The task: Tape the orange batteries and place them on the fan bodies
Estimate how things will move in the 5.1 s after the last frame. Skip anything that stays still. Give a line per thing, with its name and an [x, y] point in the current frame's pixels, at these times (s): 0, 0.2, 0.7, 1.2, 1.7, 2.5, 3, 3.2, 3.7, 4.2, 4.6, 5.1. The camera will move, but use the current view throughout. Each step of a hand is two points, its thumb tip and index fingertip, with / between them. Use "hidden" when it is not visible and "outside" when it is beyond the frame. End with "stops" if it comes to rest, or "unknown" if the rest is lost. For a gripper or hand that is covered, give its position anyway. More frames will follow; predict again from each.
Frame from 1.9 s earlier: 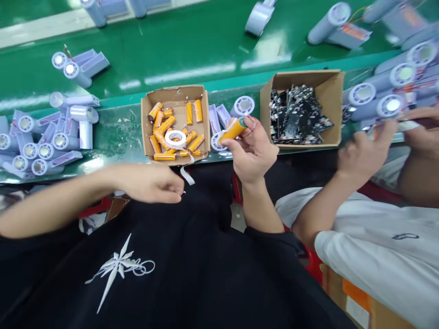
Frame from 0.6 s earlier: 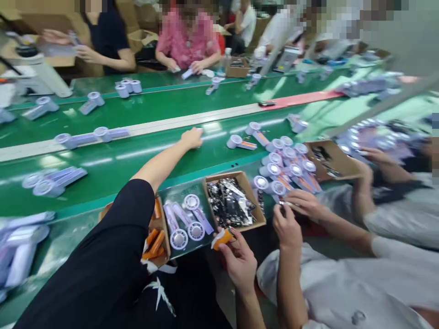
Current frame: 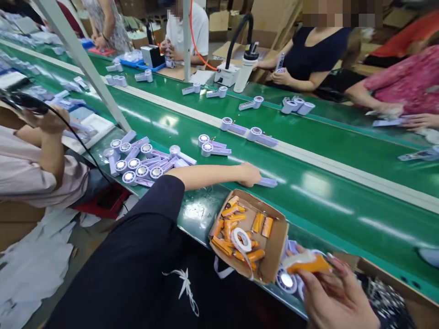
white tape roll: [241, 239] [241, 239] [241, 239] [241, 239] [241, 239] [244, 241] [243, 242] [227, 225] [230, 224] [236, 225] [252, 245] [247, 226]
orange battery: [321, 266] [295, 235] [287, 185] [288, 188] [278, 198] [308, 203] [346, 219] stops
orange battery: hidden hidden hidden hidden hidden hidden hidden hidden [255, 218] [257, 233] [286, 232] [343, 240]
lavender fan body: [263, 181] [262, 187] [260, 187] [266, 190] [270, 194] [306, 192] [342, 206] stops
lavender fan body: [214, 150] [214, 150] [214, 150] [214, 150] [214, 150] [214, 150] [214, 150] [214, 150] [214, 150] [214, 150] [214, 150] [265, 167]
left hand: [248, 184]/[252, 184] [250, 184]/[255, 188] [257, 183]/[259, 183] [264, 185]/[263, 186] [274, 189]/[275, 188] [226, 245]/[235, 241] [233, 250]/[233, 248] [217, 230]/[225, 236] [219, 227]/[227, 228] [222, 224]/[239, 233] [244, 256]/[255, 256] [259, 174]/[259, 171]

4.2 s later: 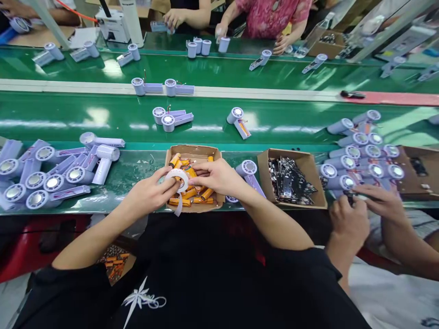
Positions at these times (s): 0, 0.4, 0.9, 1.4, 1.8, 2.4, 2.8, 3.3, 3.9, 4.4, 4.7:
white tape roll: [177, 180] [194, 187] [190, 175] [190, 175] [190, 175] [190, 175] [191, 173] [167, 167] [161, 179] [179, 182] [187, 186]
orange battery: [193, 175] [214, 161] [243, 142] [220, 122] [210, 127] [211, 134] hidden hidden hidden hidden hidden
orange battery: hidden hidden hidden hidden hidden hidden hidden hidden [199, 148] [211, 167] [211, 169]
lavender fan body: [176, 121] [176, 121] [186, 116] [194, 128] [199, 129] [207, 130] [211, 124] [220, 119] stops
left hand: [166, 187]/[183, 185] [194, 200]/[201, 195] [187, 127]/[188, 125] [198, 128]/[200, 134] [201, 127]/[202, 131] [205, 134]/[209, 129] [185, 179]/[185, 178] [166, 181]/[170, 177] [156, 188]/[166, 187] [170, 186]/[181, 188] [177, 190]/[189, 191]
right hand: [187, 182]/[186, 175] [225, 151]/[220, 148] [237, 142]/[246, 128] [206, 124]/[211, 118] [204, 134]/[206, 126] [215, 132]/[210, 129] [218, 136]/[218, 137] [192, 225]/[203, 229] [195, 148]/[189, 150] [207, 177]/[206, 150] [199, 173]/[220, 176]

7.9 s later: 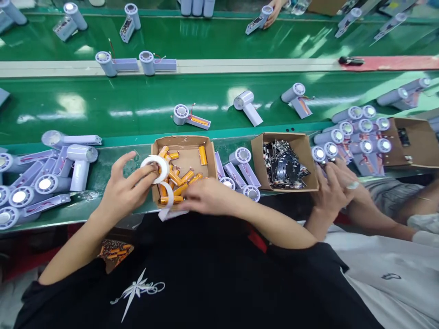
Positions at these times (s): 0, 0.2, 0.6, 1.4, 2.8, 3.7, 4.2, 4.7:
white tape roll: [154, 169] [156, 172] [171, 181] [183, 182] stops
orange battery: hidden hidden [193, 170] [260, 141] [215, 159] [163, 119] [177, 115] [197, 110]
lavender fan body: [81, 164] [81, 164] [81, 164] [81, 164] [144, 118] [152, 119] [158, 122] [189, 112]
left hand: [149, 181]/[165, 175] [146, 185]/[160, 182] [157, 190]/[173, 188] [134, 163]/[129, 151] [141, 123]/[150, 119] [153, 110]/[156, 112] [154, 108]/[157, 108] [180, 164]/[179, 158]

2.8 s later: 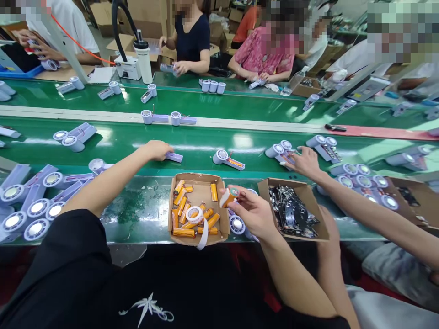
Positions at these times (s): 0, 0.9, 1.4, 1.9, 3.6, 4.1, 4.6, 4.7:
white tape roll: [194, 215] [194, 215] [194, 215] [195, 213] [196, 222] [215, 229] [193, 243] [191, 251]
orange battery: [228, 196] [181, 156] [195, 156] [215, 155] stops
orange battery: hidden hidden hidden hidden [213, 211] [227, 264] outside outside
lavender fan body: [168, 154] [173, 156] [177, 159] [208, 156] stops
left hand: [165, 158]/[172, 155] [176, 149]/[177, 151] [177, 148]/[179, 148] [195, 197]/[194, 192] [190, 231]/[198, 233] [202, 239]/[204, 240] [184, 264]/[193, 264] [189, 276]/[198, 273]
right hand: [225, 202]/[223, 186] [182, 160]/[178, 154] [182, 164]/[181, 159] [196, 214]/[209, 214] [199, 231]/[200, 211] unknown

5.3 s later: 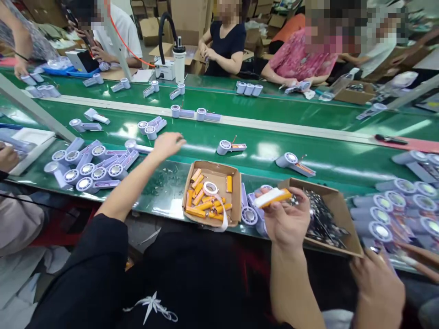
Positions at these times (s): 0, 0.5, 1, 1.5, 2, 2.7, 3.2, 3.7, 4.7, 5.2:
white tape roll: [211, 188] [211, 188] [211, 188] [211, 188] [213, 189] [180, 187] [197, 198] [204, 209] [212, 187] [211, 186]
orange battery: [273, 197] [240, 153] [193, 136] [194, 144] [249, 151] stops
orange battery: hidden hidden hidden hidden hidden hidden [233, 156] [222, 172] [279, 164] [258, 169]
lavender fan body: [155, 128] [186, 141] [187, 142] [189, 141] [245, 145] stops
lavender fan body: [148, 123] [148, 123] [148, 123] [148, 123] [148, 123] [148, 123] [148, 123] [148, 123] [148, 123] [190, 142]
left hand: [185, 144]/[182, 142] [181, 147]/[184, 146] [190, 139]/[190, 141] [194, 140]/[195, 142] [209, 194]/[209, 189] [173, 192]/[181, 192] [188, 200]/[199, 202] [196, 208]/[205, 212] [210, 196]/[214, 192] [184, 147]/[187, 144]
right hand: [268, 201]/[284, 190] [241, 165]/[249, 156] [194, 144]/[191, 137] [193, 153]/[193, 148] [215, 201]/[226, 204] [206, 202]/[204, 203] [224, 198]/[217, 185] [218, 208]/[213, 207] [276, 174]/[289, 161] [260, 194]/[269, 182]

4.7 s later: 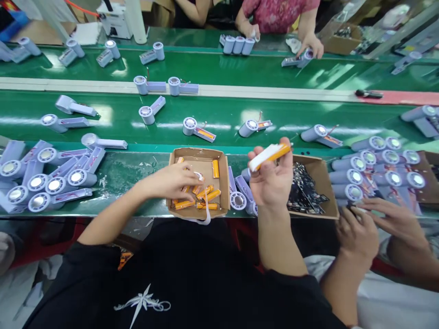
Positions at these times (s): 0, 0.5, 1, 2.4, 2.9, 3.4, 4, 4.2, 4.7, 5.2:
white tape roll: [197, 177] [196, 176] [196, 176] [196, 176] [198, 176] [176, 183] [184, 194] [190, 193] [198, 188] [190, 187]
orange battery: [270, 155] [245, 176] [159, 118] [173, 134] [194, 139] stops
orange battery: hidden hidden hidden hidden hidden hidden [201, 190] [205, 191] [284, 156] [255, 185]
lavender fan body: [151, 111] [164, 127] [164, 132] [171, 131] [196, 136] stops
left hand: [195, 190]/[199, 184] [160, 134]/[163, 129] [168, 134]/[169, 133] [178, 122]/[180, 123] [196, 183]/[195, 178] [169, 189]/[181, 189] [176, 200]/[190, 200] [182, 201]/[193, 200] [196, 197]/[203, 194] [123, 130]/[119, 124]
right hand: [265, 158]/[277, 138] [248, 186]/[257, 168] [174, 128]/[176, 115] [181, 140]/[179, 134] [200, 194]/[211, 192] [197, 187]/[192, 185] [199, 199]/[199, 182] [198, 203]/[194, 191] [263, 163]/[257, 155] [251, 191]/[262, 175]

